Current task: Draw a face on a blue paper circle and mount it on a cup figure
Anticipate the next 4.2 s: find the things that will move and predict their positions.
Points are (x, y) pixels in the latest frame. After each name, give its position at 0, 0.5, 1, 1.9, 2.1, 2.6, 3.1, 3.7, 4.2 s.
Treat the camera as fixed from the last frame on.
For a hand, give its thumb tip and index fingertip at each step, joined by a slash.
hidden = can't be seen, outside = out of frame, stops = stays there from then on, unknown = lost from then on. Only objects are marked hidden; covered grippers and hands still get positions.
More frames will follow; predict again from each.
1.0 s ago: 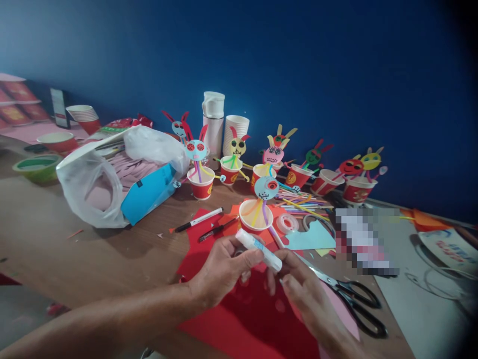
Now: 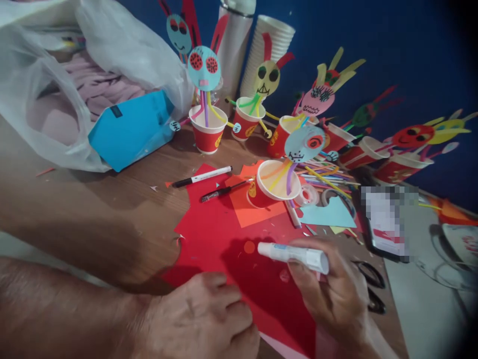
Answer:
white glue stick: (294, 256) (270, 249) (265, 252) (264, 250) (263, 251) (266, 249) (268, 253) (264, 256) (263, 254)
left hand: (240, 347)/(246, 342) (233, 306)/(244, 295) (229, 294)/(238, 286) (222, 294)/(234, 286) (222, 293)/(235, 285) (226, 291)/(237, 284) stops
right hand: (292, 260)/(292, 245) (266, 255)/(265, 242) (260, 256)/(258, 243) (261, 252)/(258, 240) (260, 256)/(257, 243) (261, 252)/(259, 240) (264, 256)/(259, 242) (262, 257)/(256, 244) (262, 256)/(255, 245)

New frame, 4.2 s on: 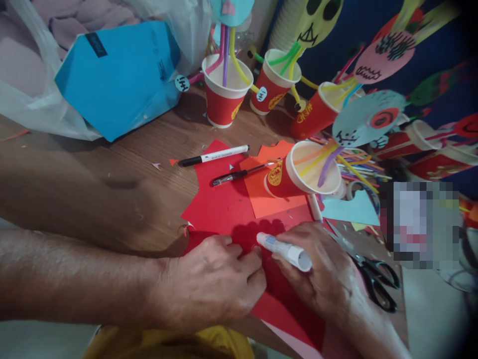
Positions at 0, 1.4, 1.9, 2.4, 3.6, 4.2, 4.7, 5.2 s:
white glue stick: (285, 251) (323, 243) (343, 245) (359, 240) (351, 233) (338, 229) (345, 227) (345, 232)
small orange paper eye circle: (259, 241) (277, 248) (291, 258) (276, 216) hidden hidden hidden hidden
left hand: (241, 284)/(249, 278) (264, 247)/(275, 244) (290, 268)/(296, 273) (290, 223)/(279, 223) (425, 299)/(368, 272) (427, 299)/(364, 273) (407, 289)/(358, 272) (427, 314)/(362, 283)
right hand: (282, 254)/(276, 241) (336, 244)/(323, 240) (362, 242)/(342, 242) (384, 240)/(362, 236) (368, 239)/(312, 253) (344, 234)/(304, 252) (350, 255)/(314, 252) (353, 245)/(310, 258)

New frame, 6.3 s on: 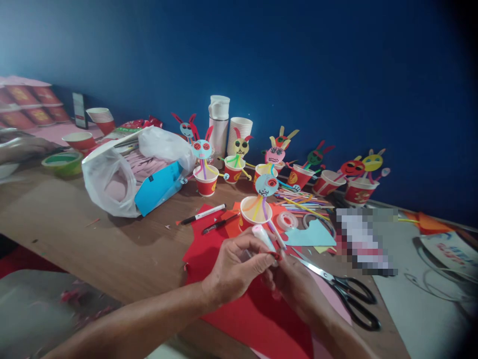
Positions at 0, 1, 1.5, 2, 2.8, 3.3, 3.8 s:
white glue stick: (265, 241) (262, 256) (261, 250) (262, 251) (266, 262) (242, 266) (240, 273)
small orange paper eye circle: hidden (235, 214) (240, 219) (241, 223) (251, 233) (228, 212) (241, 223)
left hand: (275, 256)/(270, 261) (239, 214)/(234, 220) (244, 220)/(241, 227) (244, 224)/(246, 230) (251, 233)/(252, 236) (228, 213)/(228, 215) (242, 222)/(240, 228)

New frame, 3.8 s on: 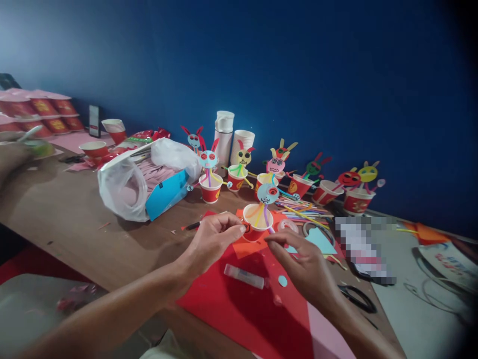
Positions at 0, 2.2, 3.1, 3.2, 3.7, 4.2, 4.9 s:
white glue stick: (244, 276) (212, 222) (208, 225) (207, 225) (204, 226) hidden hidden
small orange paper eye circle: (246, 228) (260, 225) (265, 219) (262, 213) (265, 211) (255, 196) (260, 190)
left hand: (246, 227)/(245, 233) (226, 225)/(227, 220) (262, 223)/(258, 226) (261, 217)/(257, 220) (265, 213)/(261, 217) (253, 198)/(256, 198) (260, 192)/(267, 190)
right hand: (270, 246)/(264, 247) (265, 224)/(266, 233) (274, 215)/(268, 218) (276, 210)/(271, 214) (272, 214)/(270, 219) (284, 209)/(282, 215) (276, 189)/(276, 194)

